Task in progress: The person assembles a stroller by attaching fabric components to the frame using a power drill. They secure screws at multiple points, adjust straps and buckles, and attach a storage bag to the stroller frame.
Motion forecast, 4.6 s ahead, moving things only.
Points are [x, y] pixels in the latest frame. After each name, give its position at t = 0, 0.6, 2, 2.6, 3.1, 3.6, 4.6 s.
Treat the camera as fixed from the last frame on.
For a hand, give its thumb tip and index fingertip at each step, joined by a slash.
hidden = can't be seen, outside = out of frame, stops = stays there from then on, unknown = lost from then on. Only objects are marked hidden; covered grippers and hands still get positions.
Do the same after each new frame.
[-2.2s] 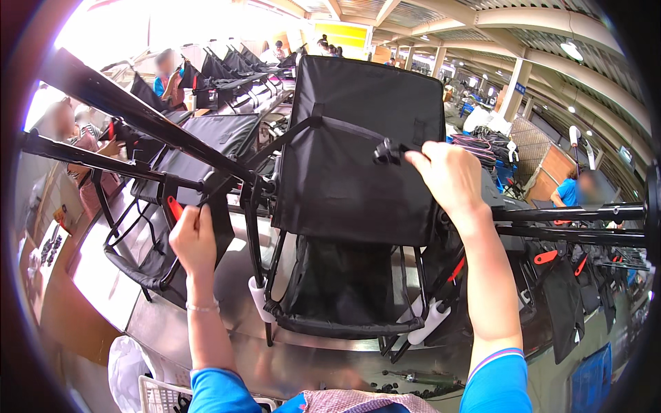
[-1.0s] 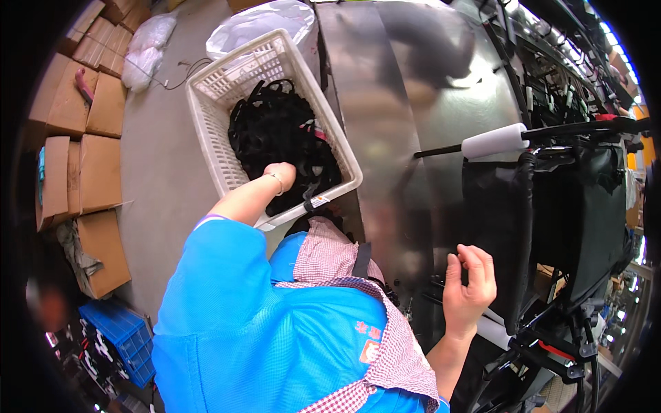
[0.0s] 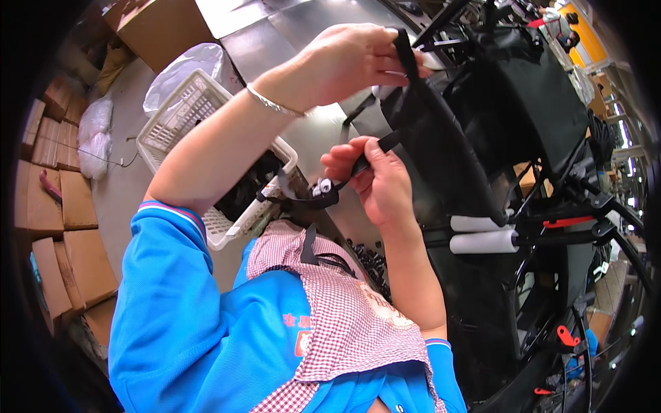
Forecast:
black stroller frame with fabric seat: [501, 315] [501, 315] [501, 315] [501, 315] [547, 241] [582, 288] [593, 326]
black strap with buckle: [377, 147] [368, 185] [477, 264] [498, 330] [507, 315] [502, 314] [602, 264]
left hand: [386, 38]/[412, 59] [351, 197]/[360, 182] [403, 123]/[404, 121] [559, 304]/[560, 295] [577, 173]/[569, 142] [625, 211]/[632, 197] [629, 247]/[631, 241]
right hand: [374, 141]/[353, 145] [417, 158]/[395, 150] [515, 348]/[515, 356] [522, 332]/[527, 326] [543, 319]/[535, 312] [540, 317]/[536, 315] [590, 325]/[585, 322]

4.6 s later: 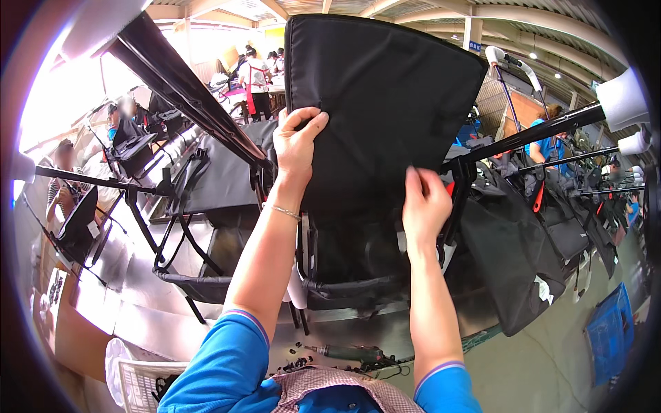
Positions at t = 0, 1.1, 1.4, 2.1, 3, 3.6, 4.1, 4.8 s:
black stroller frame with fabric seat: [362, 191] [362, 196] [363, 194] [370, 207] [223, 232] [168, 252] [170, 226] [170, 226]
black strap with buckle: [362, 150] [326, 118] [319, 118] [365, 172] [365, 172] [365, 172] hidden hidden
black strap with buckle: hidden hidden hidden hidden hidden hidden [194, 391] [192, 340]
left hand: [326, 119]/[320, 116] [315, 173]/[314, 173] [314, 261]/[310, 259] [297, 228]/[261, 200] [158, 243]/[137, 226] [185, 400]/[184, 394] [190, 391]/[193, 389] [169, 327]/[174, 321]
right hand: [412, 171]/[411, 177] [429, 153]/[443, 154] [369, 121]/[381, 122] [462, 220]/[474, 216] [309, 235]/[315, 225] [193, 253]/[198, 245] [224, 302]/[220, 298] [209, 343]/[205, 338]

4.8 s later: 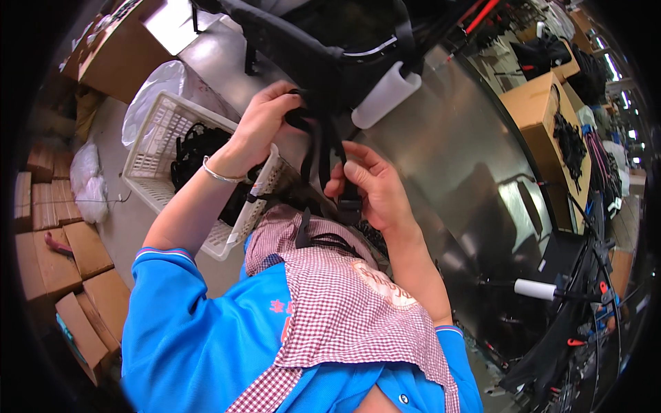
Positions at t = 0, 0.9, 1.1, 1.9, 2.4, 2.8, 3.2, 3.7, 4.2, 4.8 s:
black stroller frame with fabric seat: [563, 310] [563, 310] [563, 310] [563, 310] [563, 310] [563, 310] [557, 319] [590, 277] [594, 282] [594, 264]
black strap with buckle: [320, 139] [355, 168] [360, 160] [391, 199] [437, 262] [458, 327] [487, 353] [602, 298] [606, 302] [633, 264]
left hand: [296, 98]/[308, 92] [348, 160]/[357, 166] [351, 152]/[358, 159] [389, 217]/[387, 189] [387, 192]/[382, 188] [467, 305]/[468, 298] [584, 252]/[584, 250] [633, 291]/[636, 281] [632, 280]/[634, 270] [638, 187]/[634, 182]
right hand: [348, 165]/[342, 149] [362, 183]/[375, 162] [363, 179]/[379, 160] [383, 206]/[383, 186] [468, 321]/[465, 325] [456, 301]/[464, 292] [516, 350]/[520, 351] [624, 303]/[623, 303] [627, 296]/[626, 289] [610, 315]/[608, 319]

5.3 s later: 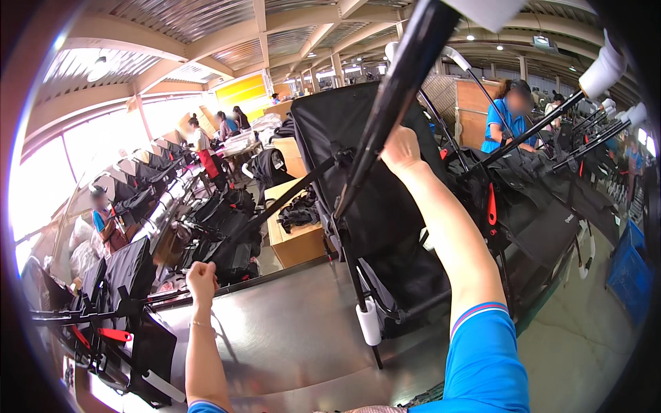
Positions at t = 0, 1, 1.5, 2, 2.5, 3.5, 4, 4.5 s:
black stroller frame with fabric seat: [377, 212] [400, 225] [291, 298] [187, 315] [194, 305] stops
black stroller frame with fabric seat: [522, 201] [522, 201] [522, 201] [522, 201] [522, 201] [427, 253] [361, 284] [337, 299]
left hand: [212, 263]/[211, 271] [368, 283]/[366, 279] [215, 315]/[223, 313] [127, 382]/[122, 376] [455, 311]/[455, 304] [360, 280]/[363, 293] [232, 275]/[240, 284] [240, 379]/[248, 377]
right hand: [375, 136]/[378, 138] [491, 245]/[495, 236] [361, 293]/[379, 266] [222, 370]/[240, 328] [453, 361]/[454, 356] [557, 286]/[553, 280] [540, 221]/[538, 196] outside/[320, 407]

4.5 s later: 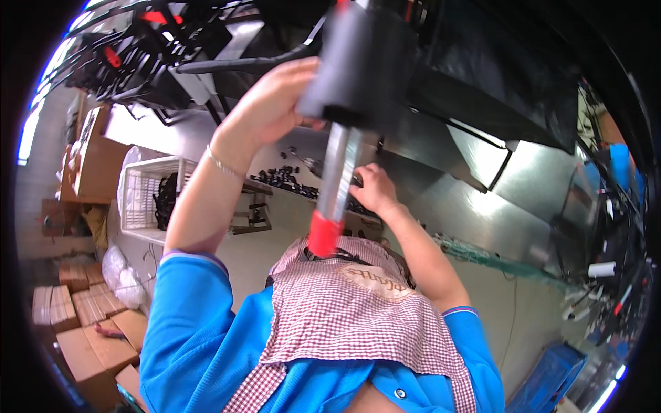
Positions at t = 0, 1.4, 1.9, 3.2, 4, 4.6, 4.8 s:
black stroller frame with fabric seat: [475, 77] [503, 85] [503, 85] [503, 85] [533, 69] [523, 59] [517, 59]
green power drill: [349, 181] [401, 230] [395, 222] [417, 212] [411, 205] [417, 206] [419, 201]
small black screw with cap: hidden [300, 169] hidden [413, 131] [411, 120] [419, 120] [420, 116]
left hand: [326, 75]/[337, 79] [302, 155]/[301, 153] [354, 152]/[360, 152] [336, 54]/[330, 43] [435, 1]/outside [451, 4]/outside [439, 1]/outside
right hand: [350, 188]/[357, 174] [398, 224]/[394, 230] [387, 244]/[403, 211] [409, 210]/[403, 200] [395, 201]/[396, 196] [402, 199]/[402, 199] [403, 194]/[404, 193]

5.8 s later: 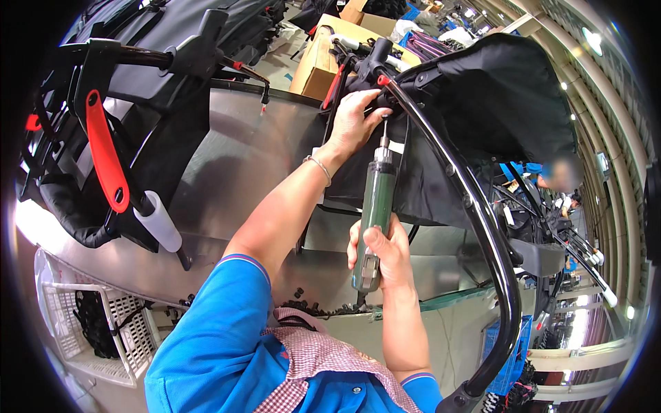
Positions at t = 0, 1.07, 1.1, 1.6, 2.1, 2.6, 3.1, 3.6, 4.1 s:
black stroller frame with fabric seat: [444, 155] [442, 154] [442, 155] [417, 158] stops
green power drill: [375, 217] [380, 202] [381, 203] [368, 197] [303, 290] [292, 303] [292, 306] [291, 311] [311, 283]
small black screw with cap: hidden hidden hidden hidden [218, 281] [239, 241] [249, 221] [245, 220] [292, 187]
left hand: [387, 113]/[378, 92] [385, 105]/[382, 102] [384, 105]/[381, 101] [332, 188]/[339, 174] [214, 285]/[215, 279] [237, 247]/[239, 239] [245, 224]/[246, 218] [248, 220]/[247, 217] [279, 138]/[280, 118]
right hand: [367, 231]/[367, 222] [405, 194]/[362, 183] [407, 192]/[362, 182] [362, 178]/[367, 187] [299, 302]/[298, 277] [285, 330]/[287, 293] [283, 339]/[286, 290] [311, 333]/[282, 301] [307, 307]/[304, 275]

